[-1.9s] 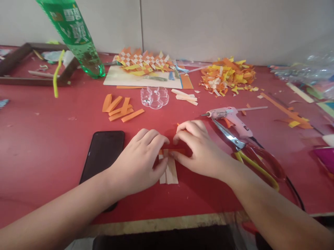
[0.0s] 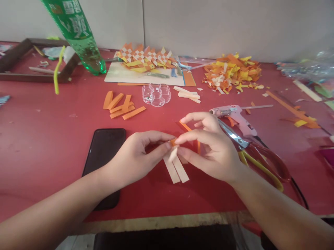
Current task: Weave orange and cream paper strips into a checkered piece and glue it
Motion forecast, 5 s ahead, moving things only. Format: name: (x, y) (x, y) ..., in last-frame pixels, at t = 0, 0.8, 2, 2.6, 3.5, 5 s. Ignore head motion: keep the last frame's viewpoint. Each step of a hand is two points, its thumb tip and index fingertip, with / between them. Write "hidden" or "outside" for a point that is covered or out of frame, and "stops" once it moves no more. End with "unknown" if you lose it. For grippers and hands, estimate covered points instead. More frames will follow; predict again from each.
woven cream and orange paper piece: (174, 153) (173, 150) (175, 149) (178, 150) (169, 135) (170, 129)
left hand: (174, 144)/(181, 141) (175, 144)/(175, 130) (177, 149)/(172, 131) (179, 150)/(175, 143) (171, 136)/(167, 128) (171, 137)/(162, 126)
right hand: (180, 145)/(177, 144) (183, 145)/(178, 148) (180, 150)/(182, 149) (182, 147)/(184, 150) (180, 139)/(199, 110) unknown

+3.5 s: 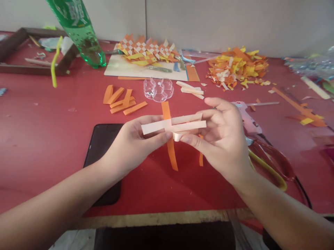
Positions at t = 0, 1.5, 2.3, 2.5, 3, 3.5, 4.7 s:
woven cream and orange paper piece: (172, 130) (174, 124) (177, 135) (177, 136) (172, 141) (171, 138) (170, 138)
orange paper strip: (201, 149) (201, 149) (201, 149) (201, 149) (201, 149) (202, 138) (182, 151)
left hand: (174, 132)/(170, 123) (174, 133)/(164, 121) (180, 144)/(168, 127) (182, 146)/(170, 127) (172, 143)/(166, 128) (164, 140)/(163, 122) (169, 163)/(175, 150)

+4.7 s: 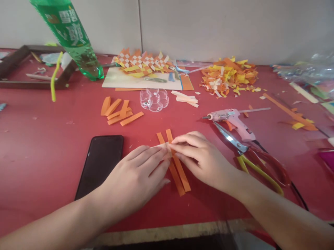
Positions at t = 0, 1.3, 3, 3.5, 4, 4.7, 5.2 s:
pink hot glue gun: (230, 119) (230, 119) hidden (210, 136) (206, 135) (200, 134) (198, 133)
left hand: (166, 174)/(172, 160) (166, 175)/(171, 157) (171, 182)/(168, 153) (171, 181)/(168, 152) (166, 175)/(166, 152) stops

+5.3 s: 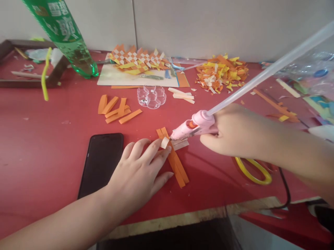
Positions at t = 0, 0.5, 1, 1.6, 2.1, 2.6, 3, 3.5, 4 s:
pink hot glue gun: (196, 126) (189, 128) (215, 105) (218, 109) stops
right hand: (209, 130)/(204, 136) (206, 132)/(206, 136) (220, 114)/(232, 118) (178, 140)/(173, 133) (176, 143)/(171, 134) (175, 143)/(171, 135) (176, 144)/(172, 135) (176, 144)/(172, 135) (175, 143)/(169, 135)

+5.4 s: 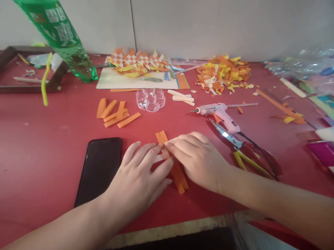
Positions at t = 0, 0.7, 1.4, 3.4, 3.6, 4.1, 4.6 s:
pink hot glue gun: (218, 112) (214, 111) (212, 141) (222, 108) (217, 113) (216, 115) (216, 115)
right hand: (176, 153)/(167, 149) (222, 119)/(225, 118) (218, 148)/(218, 151) (226, 117)/(229, 111) (222, 117)/(225, 113) (176, 159)/(164, 154) (179, 162)/(158, 147)

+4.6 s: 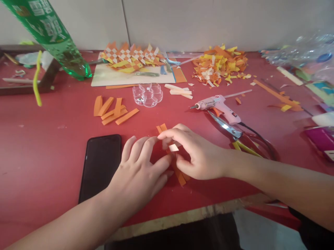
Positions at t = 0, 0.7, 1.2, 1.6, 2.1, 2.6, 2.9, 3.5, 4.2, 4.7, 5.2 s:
orange paper strip: (127, 116) (127, 116) (127, 116) (127, 116) (127, 116) (127, 116) (127, 116) (127, 116) (127, 116) (121, 120) (135, 123)
left hand: (164, 166)/(168, 156) (166, 167)/(166, 161) (168, 167)/(171, 155) (168, 169)/(167, 157) (168, 168)/(169, 150) (169, 168)/(169, 150) (168, 167)/(170, 148) (168, 167)/(169, 148) (169, 169)/(170, 148) (176, 181)/(169, 148) (172, 175)/(170, 146)
right hand: (180, 155)/(159, 141) (177, 152)/(167, 140) (181, 149)/(171, 138) (180, 151)/(171, 138) (179, 149)/(172, 136) (178, 151)/(173, 133) (182, 146)/(174, 134) (183, 155)/(172, 147) (184, 143)/(174, 150) (129, 117)/(130, 121) (138, 116)/(136, 119)

